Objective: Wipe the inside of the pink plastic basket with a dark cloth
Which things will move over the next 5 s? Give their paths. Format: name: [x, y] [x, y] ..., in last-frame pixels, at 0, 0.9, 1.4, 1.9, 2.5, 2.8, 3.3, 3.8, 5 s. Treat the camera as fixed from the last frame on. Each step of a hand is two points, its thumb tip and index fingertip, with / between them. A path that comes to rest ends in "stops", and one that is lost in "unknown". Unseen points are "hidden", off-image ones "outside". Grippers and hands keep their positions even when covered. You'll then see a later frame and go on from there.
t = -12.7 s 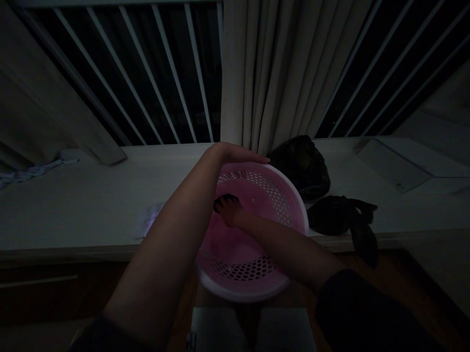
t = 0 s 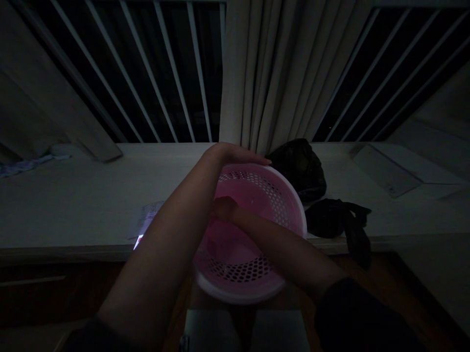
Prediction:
pink plastic basket: [247, 233] [242, 226] [229, 248] [242, 280] [237, 286] [237, 287] [238, 280] [237, 254] [251, 215]
small dark cloth: hidden hidden [234, 219] [246, 259] [258, 305] [254, 301] [256, 283] [257, 258] [246, 198]
left hand: [270, 164]/[254, 178] [257, 164]/[240, 163] [219, 178]/[208, 188] [223, 213]/[215, 211] [216, 224]/[207, 227] [210, 227]/[201, 233] [205, 224]/[197, 231] [209, 201]/[206, 205] [214, 181]/[216, 171]

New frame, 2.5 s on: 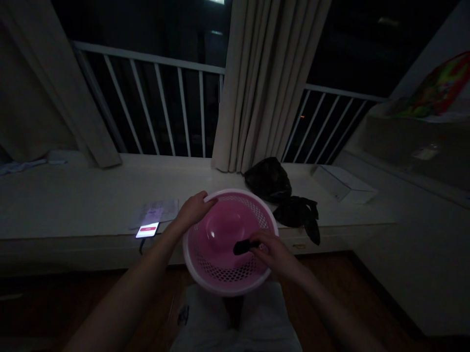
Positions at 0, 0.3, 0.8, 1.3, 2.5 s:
pink plastic basket: [231, 242] [231, 241] [231, 237] [230, 224] [239, 203]
small dark cloth: [245, 246] [242, 247] [243, 242] [244, 226] [236, 192]
left hand: [218, 199]/[210, 203] [213, 201]/[206, 207] [210, 198]/[203, 205] [213, 186]/[208, 191] [213, 178]/[214, 173]
right hand: [252, 249]/[248, 245] [247, 245]/[244, 243] [246, 239]/[247, 239] [245, 220]/[245, 221] [238, 189]/[237, 190]

